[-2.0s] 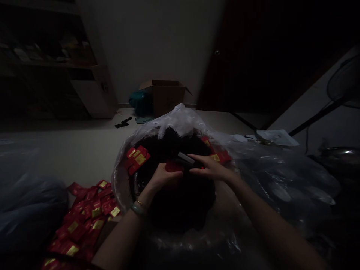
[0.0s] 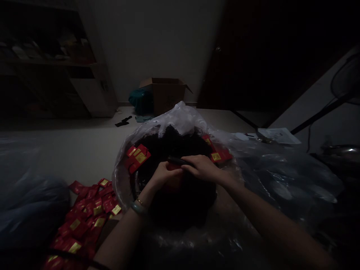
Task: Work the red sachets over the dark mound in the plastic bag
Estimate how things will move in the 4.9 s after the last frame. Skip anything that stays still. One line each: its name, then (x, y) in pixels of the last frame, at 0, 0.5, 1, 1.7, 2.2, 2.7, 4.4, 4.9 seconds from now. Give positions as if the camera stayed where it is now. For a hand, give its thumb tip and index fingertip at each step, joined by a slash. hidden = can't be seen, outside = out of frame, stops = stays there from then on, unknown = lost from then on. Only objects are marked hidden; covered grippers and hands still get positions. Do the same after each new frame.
black handheld heat sealer: (180, 162) (180, 163) (194, 162) (196, 164) stops
red sachet with gold label: (140, 157) (140, 157) (140, 157) (140, 157) (140, 157) (140, 157) hidden (179, 155)
left hand: (184, 171)/(181, 167) (183, 170)/(180, 168) (178, 161)/(178, 162) (170, 154)/(165, 166) unknown
right hand: (182, 166)/(179, 163) (183, 169)/(179, 161) (194, 165)/(194, 159) (178, 157)/(179, 162) (196, 162)/(194, 165) (202, 164)/(200, 165) unknown

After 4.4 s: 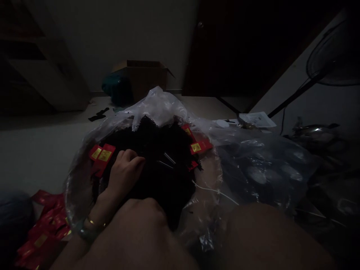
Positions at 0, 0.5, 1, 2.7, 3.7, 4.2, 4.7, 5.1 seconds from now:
red sachet with gold label: hidden (147, 153) (145, 160) (153, 159) (154, 153) stops
left hand: (143, 160)/(144, 162) (139, 156)/(147, 152) (136, 155)/(138, 150) (143, 170)/(138, 154) (141, 166)/(146, 151) (122, 180)/(112, 156) unknown

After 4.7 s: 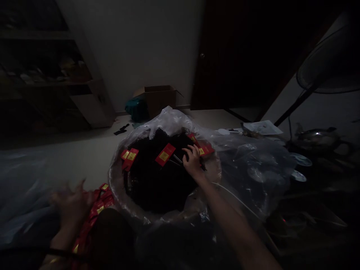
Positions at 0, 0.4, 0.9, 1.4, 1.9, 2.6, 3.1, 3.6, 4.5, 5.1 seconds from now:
red sachet with gold label: (165, 154) (165, 154) (169, 154) (167, 151) (161, 159) (161, 159) (163, 161) (159, 169) (159, 169) (153, 169)
right hand: (186, 155)/(182, 150) (186, 153)/(181, 149) (176, 157)/(175, 149) (170, 152)/(168, 144) (167, 154)/(162, 147) (161, 158)/(162, 161) (161, 163)/(160, 164) (159, 165)/(158, 170) (157, 161)/(153, 170) (165, 167)/(162, 169)

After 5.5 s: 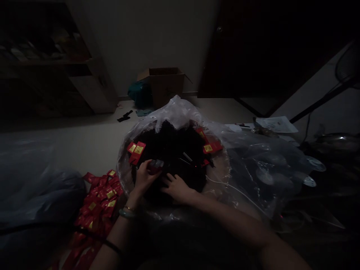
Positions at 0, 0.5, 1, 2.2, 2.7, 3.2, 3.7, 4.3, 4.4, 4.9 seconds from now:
red sachet with gold label: (156, 167) (151, 164) (152, 162) (157, 163) (157, 163) (157, 163) (156, 163) (165, 159) stops
left hand: (160, 170)/(153, 161) (156, 167)/(149, 158) (157, 165)/(150, 157) (161, 166)/(155, 158) (161, 166)/(155, 158) (160, 167)/(154, 158) (159, 167)/(154, 159) (165, 164)/(163, 154) (166, 164)/(164, 153) (170, 163)/(165, 154)
right hand: (172, 201)/(160, 190) (169, 176)/(165, 165) (173, 178)/(165, 167) (179, 172)/(173, 162) (175, 180)/(171, 162) (178, 186)/(171, 162) (173, 181)/(168, 163) (180, 155)/(175, 150) (179, 155)/(173, 149) (169, 156)/(168, 146)

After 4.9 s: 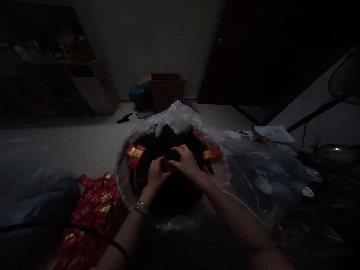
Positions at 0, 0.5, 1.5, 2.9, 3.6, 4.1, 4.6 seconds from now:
red sachet with gold label: (166, 165) (168, 164) (166, 168) (170, 173) (172, 171) (176, 172) (174, 169)
left hand: (169, 168)/(165, 159) (170, 170)/(166, 159) (168, 173)/(166, 169) (165, 168)/(168, 167) (175, 188)/(171, 185) (172, 195)/(172, 190) (168, 162)/(169, 161)
right hand: (169, 161)/(168, 151) (172, 162)/(167, 156) (171, 171)/(170, 167) (171, 167)/(171, 165) (179, 158)/(182, 161) (178, 153)/(180, 161) (172, 157)/(173, 160)

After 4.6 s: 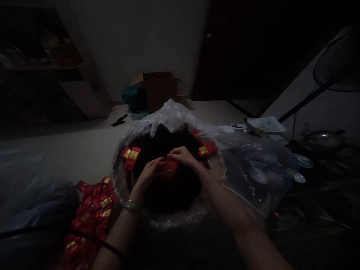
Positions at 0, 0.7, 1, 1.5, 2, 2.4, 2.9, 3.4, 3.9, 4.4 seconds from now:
black handheld heat sealer: hidden (190, 158) (189, 160) (178, 162) (174, 165) (174, 164) (174, 166) (172, 167) (171, 167) (180, 164)
red sachet with gold label: (170, 168) (172, 176) (172, 175) (169, 175) (171, 181) (172, 179) (168, 181) (169, 183) (168, 183) (165, 179)
left hand: (163, 162)/(165, 161) (178, 171)/(176, 168) (179, 173)/(175, 168) (175, 173)/(173, 169) (179, 181)/(176, 171) (179, 186)/(177, 175) (176, 178)/(172, 171) (173, 172)/(171, 169) (171, 169)/(171, 170) (165, 165)/(165, 168)
right hand: (167, 156)/(168, 159) (184, 158)/(185, 154) (191, 169)/(191, 157) (179, 166)/(176, 158) (176, 168)/(174, 166) (176, 166)/(175, 165) (176, 172)/(173, 167) (175, 170)/(172, 169) (174, 171)/(171, 169) (179, 169)/(182, 163)

